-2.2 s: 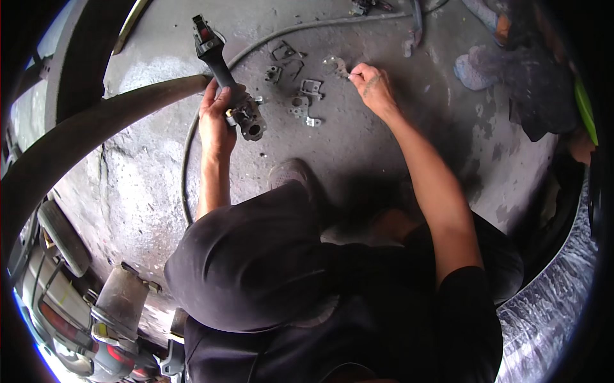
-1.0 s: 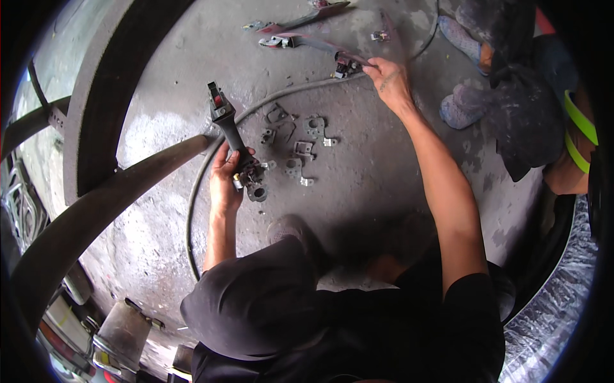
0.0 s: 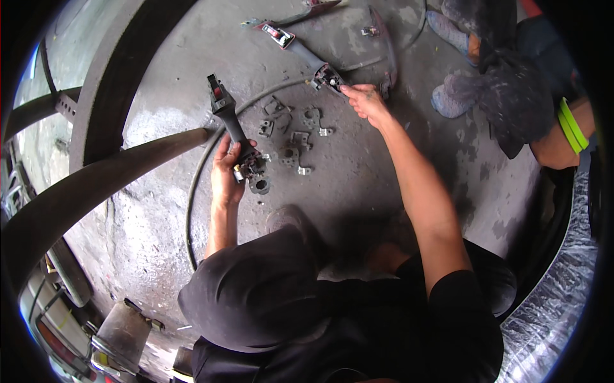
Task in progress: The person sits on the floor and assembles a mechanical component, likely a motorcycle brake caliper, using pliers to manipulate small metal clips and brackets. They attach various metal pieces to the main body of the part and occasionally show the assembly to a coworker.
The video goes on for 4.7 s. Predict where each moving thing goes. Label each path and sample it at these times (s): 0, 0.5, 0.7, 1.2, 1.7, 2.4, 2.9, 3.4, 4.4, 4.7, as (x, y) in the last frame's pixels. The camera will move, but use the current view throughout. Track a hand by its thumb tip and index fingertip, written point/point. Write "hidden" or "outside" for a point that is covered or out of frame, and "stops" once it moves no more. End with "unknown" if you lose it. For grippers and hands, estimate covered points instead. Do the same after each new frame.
black door handle assembly: (237, 135) (240, 138) (240, 136) (240, 135) (238, 133) (245, 135) stops
left hand: (238, 145)/(239, 131) (240, 146)/(241, 132) (240, 146)/(242, 133) (240, 145)/(244, 132) (239, 144)/(242, 129) (249, 145)/(242, 132) (250, 148)/(243, 135) (254, 146)/(242, 132) (250, 144)/(250, 132) (250, 145)/(252, 133)
right hand: (340, 89)/(345, 96) (346, 82)/(348, 89) (347, 85)/(348, 89) (355, 104)/(354, 98) (331, 141)/(323, 135) (278, 168)/(285, 166) (283, 169)/(288, 166) (289, 166)/(289, 164) (304, 141)/(304, 139) (300, 146)/(298, 144)

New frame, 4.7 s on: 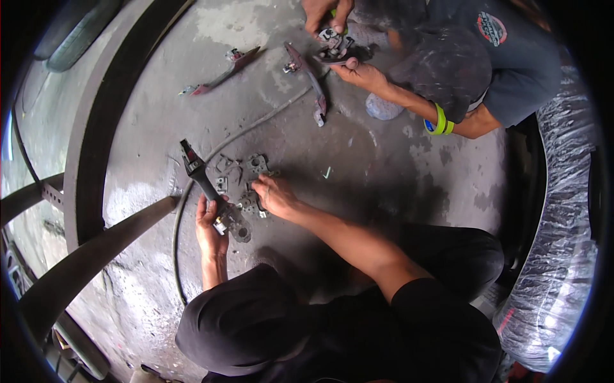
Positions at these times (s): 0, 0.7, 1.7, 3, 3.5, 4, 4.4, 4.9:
black door handle assembly: (210, 193) (233, 192) (240, 192) (212, 178) (231, 184) (263, 170) (240, 163) (269, 169)
left hand: (213, 202)/(212, 191) (232, 199)/(232, 187) (247, 204)/(234, 185) (203, 177)/(214, 166) (219, 183)/(232, 178) (252, 173)/(260, 161) (226, 160)/(242, 151) (254, 166)/(269, 159)
right hand: (259, 191)/(257, 189) (254, 150)/(254, 146) (241, 158)/(246, 158) (366, 186)/(355, 170) (347, 182)/(324, 140) (325, 218)/(293, 202) (355, 198)/(322, 172) (331, 218)/(286, 209)

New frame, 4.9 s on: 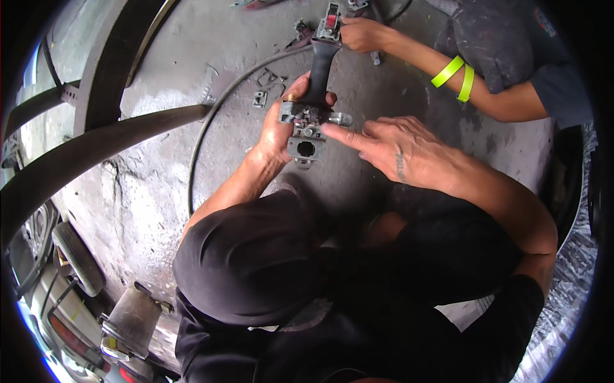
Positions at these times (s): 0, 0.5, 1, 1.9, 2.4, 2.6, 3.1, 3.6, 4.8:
black door handle assembly: (318, 86) (309, 88) (302, 87) (287, 86) (274, 82) (271, 84) (274, 76) (270, 75) (267, 68)
yellow-handled pliers: hidden hidden hidden hidden hidden hidden hidden outside (308, 149)
left hand: (301, 78)/(320, 76) (292, 80)/(312, 75) (290, 79)/(305, 74) (278, 79)/(291, 78) (262, 81)/(276, 79) (262, 82)/(272, 84) (269, 77)/(276, 71) (254, 74)/(273, 66) (253, 64)/(268, 44)
right hand: (373, 154)/(328, 128) (386, 130)/(370, 108) (404, 93)/(394, 75) (453, 40)/(446, 20) (431, 114)/(420, 90) (431, 103)/(421, 74) (439, 15)/outside outside (329, 186)/(302, 161)

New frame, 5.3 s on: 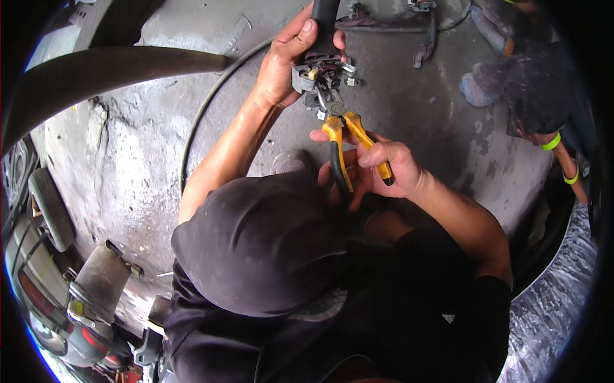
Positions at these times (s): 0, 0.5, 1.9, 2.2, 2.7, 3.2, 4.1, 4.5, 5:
black door handle assembly: (322, 38) (320, 43) (316, 42) (313, 41) (308, 37) (312, 40) (295, 43) stops
yellow-handled pliers: (343, 125) (346, 126) (342, 119) (341, 122) (340, 118) (340, 118) (391, 58) stops
left hand: (313, 19)/outside (312, 24)/(338, 14) (303, 27)/(326, 31) (300, 28)/(320, 31) (291, 24)/(314, 26) (295, 25)/(319, 22) (285, 38)/(299, 37) (288, 38)/(299, 36) (290, 40)/(299, 35)
right hand: (370, 160)/(316, 136) (359, 143)/(324, 130) (358, 145)/(328, 134) (356, 153)/(333, 134) (359, 153)/(319, 122) (361, 144)/(319, 123) (389, 78)/(394, 61) (322, 79)/(332, 78) (323, 83)/(329, 82)

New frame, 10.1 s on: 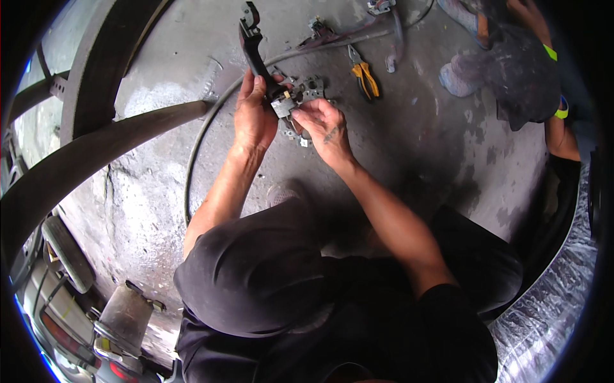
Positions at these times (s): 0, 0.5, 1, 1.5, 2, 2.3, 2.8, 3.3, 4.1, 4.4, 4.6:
right hand: (297, 114)/(299, 112) (296, 115)/(297, 113) (297, 112)/(298, 111) (298, 113)/(299, 108) (298, 115)/(301, 109) (299, 112)/(301, 109) (299, 114)/(299, 110) (300, 111)/(299, 108) (286, 125)/(292, 107) (296, 121)/(300, 108) (305, 113)/(308, 99)

